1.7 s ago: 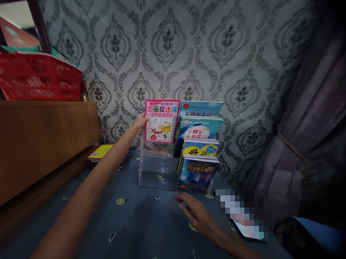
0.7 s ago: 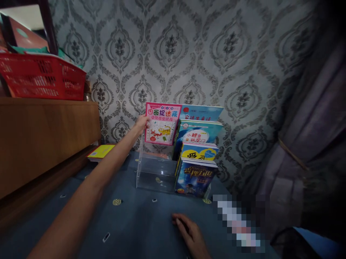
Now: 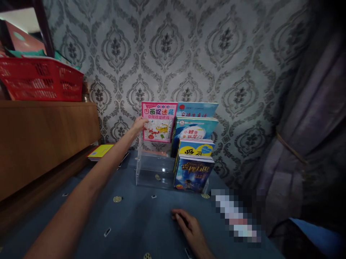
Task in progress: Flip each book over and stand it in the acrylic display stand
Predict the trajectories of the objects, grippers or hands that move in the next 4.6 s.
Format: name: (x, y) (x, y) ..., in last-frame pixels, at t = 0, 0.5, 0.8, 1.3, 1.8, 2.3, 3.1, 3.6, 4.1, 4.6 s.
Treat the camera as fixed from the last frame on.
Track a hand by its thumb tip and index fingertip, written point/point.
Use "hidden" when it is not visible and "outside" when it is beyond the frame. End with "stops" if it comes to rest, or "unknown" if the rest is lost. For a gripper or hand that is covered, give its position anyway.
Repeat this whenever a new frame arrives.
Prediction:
yellow math workbook: (102, 151) (102, 151) (102, 151) (102, 151) (102, 151) (102, 151) (102, 151) (108, 152) (104, 171) (116, 208)
left hand: (149, 122)/(149, 119) (150, 121)/(149, 119) (150, 121)/(150, 118) (151, 122)/(151, 119) (150, 121)/(148, 119) (151, 121)/(149, 119) (127, 137)/(124, 137) (118, 158)/(117, 159) (104, 194)/(108, 186) (116, 245)/(127, 230)
right hand: (176, 213)/(170, 212) (175, 213)/(170, 213) (175, 213)/(170, 213) (175, 214)/(170, 213) (175, 214)/(170, 214) (175, 214)/(169, 214) (173, 214)/(168, 216) (171, 214)/(168, 216) (172, 216)/(166, 217) (170, 218)/(165, 218)

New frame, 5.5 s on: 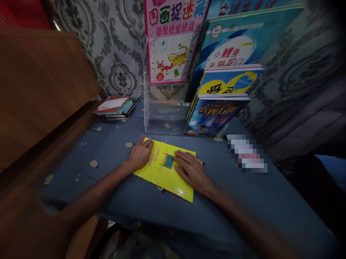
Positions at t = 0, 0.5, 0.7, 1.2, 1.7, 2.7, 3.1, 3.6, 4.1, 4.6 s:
yellow math workbook: (165, 165) (166, 164) (166, 165) (164, 164) (161, 161) (158, 164) (158, 163) (160, 164) (166, 164) (163, 164)
left hand: (149, 147)/(153, 143) (150, 147)/(154, 143) (149, 148)/(154, 143) (147, 146)/(151, 142) (140, 141)/(147, 142) (139, 135)/(142, 128) (143, 140)/(146, 134) (144, 142)/(147, 140) (171, 158)/(173, 151) (187, 200)/(195, 190)
right hand: (175, 166)/(169, 157) (157, 163)/(156, 150) (168, 165)/(169, 151) (179, 165)/(179, 152) (145, 187)/(136, 178) (144, 148)/(139, 144) (156, 152)/(151, 145) (188, 160)/(181, 151) (194, 160)/(187, 152) (195, 160)/(188, 152)

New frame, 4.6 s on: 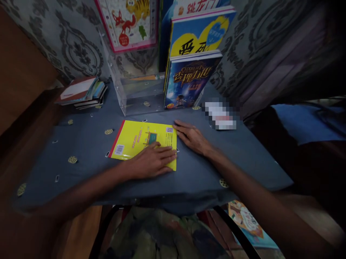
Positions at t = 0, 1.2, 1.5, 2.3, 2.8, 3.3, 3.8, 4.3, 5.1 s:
yellow math workbook: (145, 142) (151, 181) (158, 173) (132, 133) (149, 142) (150, 142) (151, 143) (150, 143) (144, 147)
left hand: (172, 169)/(178, 158) (142, 202)/(155, 191) (132, 187)/(140, 187) (103, 117)/(107, 119) (125, 134)/(128, 127) (126, 131)/(125, 119) (127, 131)/(127, 122) (127, 131)/(130, 124) (163, 130)/(156, 127)
right hand: (176, 132)/(169, 126) (183, 205)/(169, 197) (191, 181)/(184, 170) (157, 130)/(157, 128) (166, 135)/(164, 131) (126, 130)/(120, 120) (144, 125)/(138, 119) (162, 117)/(155, 113) (171, 117)/(163, 112)

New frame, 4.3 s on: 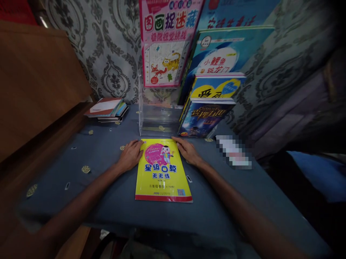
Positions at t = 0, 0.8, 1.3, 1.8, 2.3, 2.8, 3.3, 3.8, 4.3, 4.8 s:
yellow math workbook: (162, 166) (156, 170) (153, 170) (152, 168) (157, 171) (167, 170) (167, 170) (160, 170) stops
left hand: (142, 150)/(145, 143) (177, 157)/(169, 152) (181, 160)/(175, 160) (175, 155)/(174, 159) (182, 156)/(177, 161) unknown
right hand: (177, 144)/(170, 138) (185, 145)/(178, 139) (192, 143)/(186, 138) (191, 143)/(185, 139) (189, 144)/(184, 140) (188, 145)/(183, 142) (188, 145)/(183, 142) (186, 148)/(182, 142) (188, 144)/(183, 142) (175, 160)/(169, 152)

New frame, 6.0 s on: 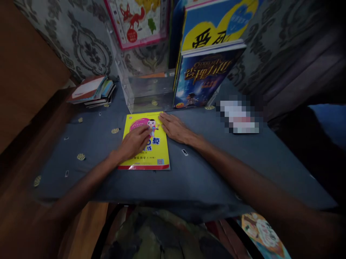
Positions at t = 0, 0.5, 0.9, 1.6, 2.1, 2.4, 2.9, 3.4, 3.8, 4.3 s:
yellow math workbook: (145, 139) (145, 140) (145, 140) (144, 140) (139, 142) (140, 141) (139, 140) (141, 140) (142, 140) (129, 111)
left hand: (149, 138)/(153, 131) (160, 173)/(166, 166) (158, 172)/(164, 165) (154, 176)/(164, 168) (124, 170)/(131, 162) (122, 168)/(129, 166) (126, 153)/(129, 147) (126, 131)/(127, 129) (124, 129)/(128, 123) (114, 112)/(116, 109)
right hand: (161, 126)/(156, 118) (162, 134)/(155, 128) (181, 175)/(168, 157) (177, 180)/(163, 174) (155, 173)/(146, 170) (109, 161)/(113, 146) (147, 155)/(148, 140) (149, 156)/(148, 142) (158, 138)/(161, 124) (163, 109)/(161, 111)

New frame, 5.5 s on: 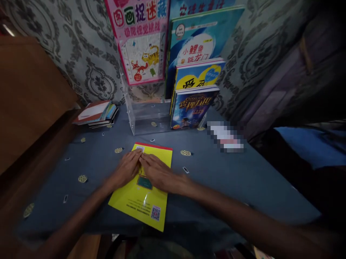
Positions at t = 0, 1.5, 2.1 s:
yellow math workbook: (143, 181) (149, 205) (145, 156)
left hand: (138, 165)/(144, 155) (122, 254)/(130, 196) (113, 164)/(120, 150)
right hand: (143, 173)/(136, 162) (174, 224)/(158, 202) (173, 159)/(168, 160)

